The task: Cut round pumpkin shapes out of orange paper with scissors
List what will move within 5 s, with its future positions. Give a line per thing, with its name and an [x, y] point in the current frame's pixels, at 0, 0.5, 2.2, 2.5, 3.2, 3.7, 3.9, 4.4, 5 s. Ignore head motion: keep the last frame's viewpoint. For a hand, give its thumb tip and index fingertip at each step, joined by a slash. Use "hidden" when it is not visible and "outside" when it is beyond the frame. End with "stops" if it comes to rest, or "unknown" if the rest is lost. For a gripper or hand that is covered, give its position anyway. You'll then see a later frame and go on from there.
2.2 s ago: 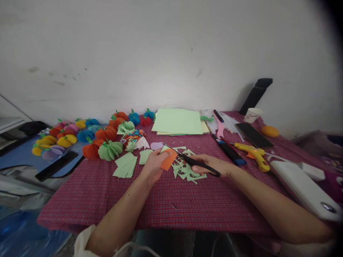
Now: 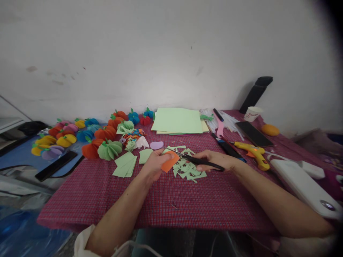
black-handled scissors: [193, 160] [199, 161] [185, 155] [183, 155] [201, 140] [200, 143] [199, 143] [197, 146] [197, 142]
orange paper template stacked on green paper: [169, 160] [172, 165] [178, 170] [180, 171] [182, 150] [181, 152] [181, 151] [179, 153] [163, 145]
left hand: [175, 156]/[175, 156] [178, 162]/[178, 161] [182, 171]/[183, 172] unknown
right hand: [198, 171]/[188, 165] [207, 175]/[190, 163] [186, 170]/[184, 156] [187, 172]/[183, 158] [191, 155]/[197, 143] [189, 155]/[195, 146] [189, 155]/[195, 146] [187, 158]/[193, 146] [197, 157]/[191, 150]

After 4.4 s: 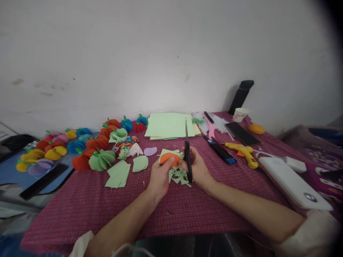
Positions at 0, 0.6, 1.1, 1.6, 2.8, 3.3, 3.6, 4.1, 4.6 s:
black-handled scissors: [188, 150] [187, 147] [179, 167] [180, 165] stops
orange paper template stacked on green paper: [170, 158] [155, 152] [146, 149] [146, 149] [158, 156] stops
left hand: [174, 158]/[175, 157] [159, 151]/[158, 150] [148, 147]/[146, 145] [148, 147]/[146, 146] [162, 154]/[161, 153] stops
right hand: [179, 163]/[184, 151] [187, 162]/[182, 154] [182, 177]/[178, 178] [183, 177]/[180, 178] [182, 174]/[178, 173] stops

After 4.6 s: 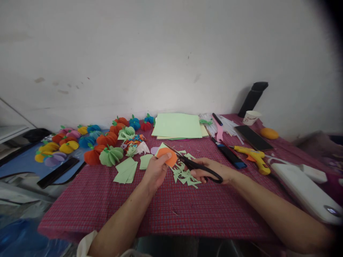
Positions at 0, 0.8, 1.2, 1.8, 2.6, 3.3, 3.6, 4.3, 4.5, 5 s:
black-handled scissors: [189, 163] [192, 163] [194, 164] [203, 163] [201, 165] [191, 165] [191, 165] [192, 165] [193, 166] [195, 167]
orange paper template stacked on green paper: [167, 156] [168, 157] [171, 161] [166, 158] [166, 159] [172, 162] [172, 162] [172, 163] [173, 164] [174, 165]
left hand: [171, 154]/[170, 154] [172, 156]/[172, 156] [177, 162]/[176, 160] [171, 157]/[170, 156] [172, 158]/[171, 158] [178, 162]/[178, 161] [178, 161]/[178, 160] [178, 162]/[178, 162] [179, 164]/[179, 163] [180, 167]/[180, 164]
right hand: [192, 174]/[187, 172] [196, 174]/[191, 173] [199, 175]/[192, 173] [210, 174]/[200, 174] [207, 176]/[198, 174] [195, 175]/[190, 175] [194, 174]/[190, 174] [196, 175]/[191, 174] [198, 176]/[192, 175] [201, 178]/[193, 176]

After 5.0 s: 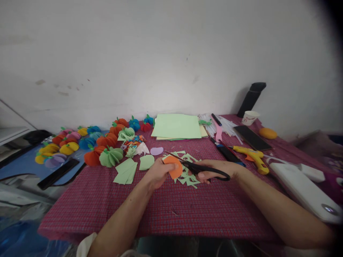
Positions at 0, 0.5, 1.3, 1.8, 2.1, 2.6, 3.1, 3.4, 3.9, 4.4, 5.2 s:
black-handled scissors: [194, 167] [192, 165] [191, 165] [193, 166] [193, 167] [195, 167] [197, 151] [194, 157] [192, 159] [198, 151] [201, 149]
orange paper template stacked on green paper: [173, 166] [174, 164] [174, 164] [174, 166] [174, 166] [174, 167] [176, 169] [179, 170] [182, 171] [184, 165] [164, 182]
left hand: [179, 167]/[179, 164] [179, 164]/[181, 163] [179, 163]/[179, 163] [179, 165]/[180, 164] [179, 166]/[180, 165] [179, 168]/[180, 166] [181, 170]/[180, 169] [184, 174]/[183, 175] [188, 176]/[188, 176] [185, 165]/[185, 164] [170, 170]/[163, 180]
right hand: [200, 177]/[192, 176] [196, 175]/[193, 178] [196, 174]/[191, 176] [199, 176]/[193, 176] [199, 176]/[194, 177] [201, 176]/[196, 178] [198, 167]/[192, 159] [190, 174]/[189, 157] [192, 175]/[188, 159] [189, 167]/[193, 152] [193, 165]/[193, 152]

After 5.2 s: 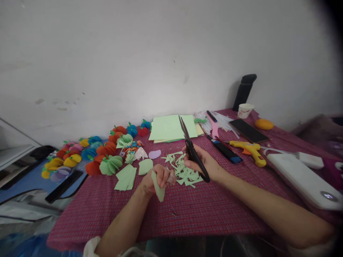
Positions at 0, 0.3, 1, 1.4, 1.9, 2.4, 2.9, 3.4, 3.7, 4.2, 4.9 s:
black-handled scissors: [191, 149] [190, 150] [184, 158] [192, 147] [185, 155] [186, 152] [187, 163] [184, 166] stops
orange paper template stacked on green paper: [159, 186] [169, 177] [177, 170] [177, 171] [180, 176] [180, 173] [165, 165] stops
left hand: [163, 173]/[159, 183] [167, 170]/[167, 170] [178, 170]/[179, 171] [178, 168]/[177, 168] [183, 171]/[182, 174] [180, 166]/[181, 166] [165, 158]/[164, 162] stops
right hand: [184, 166]/[185, 153] [183, 169]/[183, 154] [179, 179]/[179, 159] [185, 166]/[185, 151] [183, 169]/[182, 156] [182, 167]/[183, 154] [192, 172]/[185, 171] [189, 175]/[183, 174] stops

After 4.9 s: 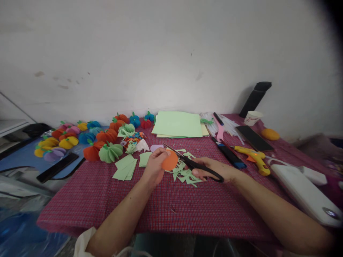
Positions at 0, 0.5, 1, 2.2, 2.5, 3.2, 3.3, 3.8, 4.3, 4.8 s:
black-handled scissors: [189, 163] [193, 163] [195, 163] [199, 164] [199, 164] [197, 147] [196, 149] stops
orange paper template stacked on green paper: [169, 161] [170, 161] [170, 162] [171, 163] [171, 163] [170, 158] [172, 159] [183, 161] [183, 158] [182, 161]
left hand: [170, 152]/[167, 156] [170, 154]/[168, 158] [171, 154]/[169, 158] [172, 156]/[170, 159] [173, 156]/[170, 159] [169, 152]/[170, 154] [171, 152]/[171, 155] [179, 158]/[177, 153] [181, 160]/[180, 153] [177, 156]/[180, 157]
right hand: [194, 173]/[191, 173] [196, 173]/[192, 173] [197, 173]/[191, 172] [201, 175]/[195, 172] [201, 176]/[196, 172] [195, 158]/[193, 152] [192, 160]/[192, 151] [188, 163]/[189, 152] stops

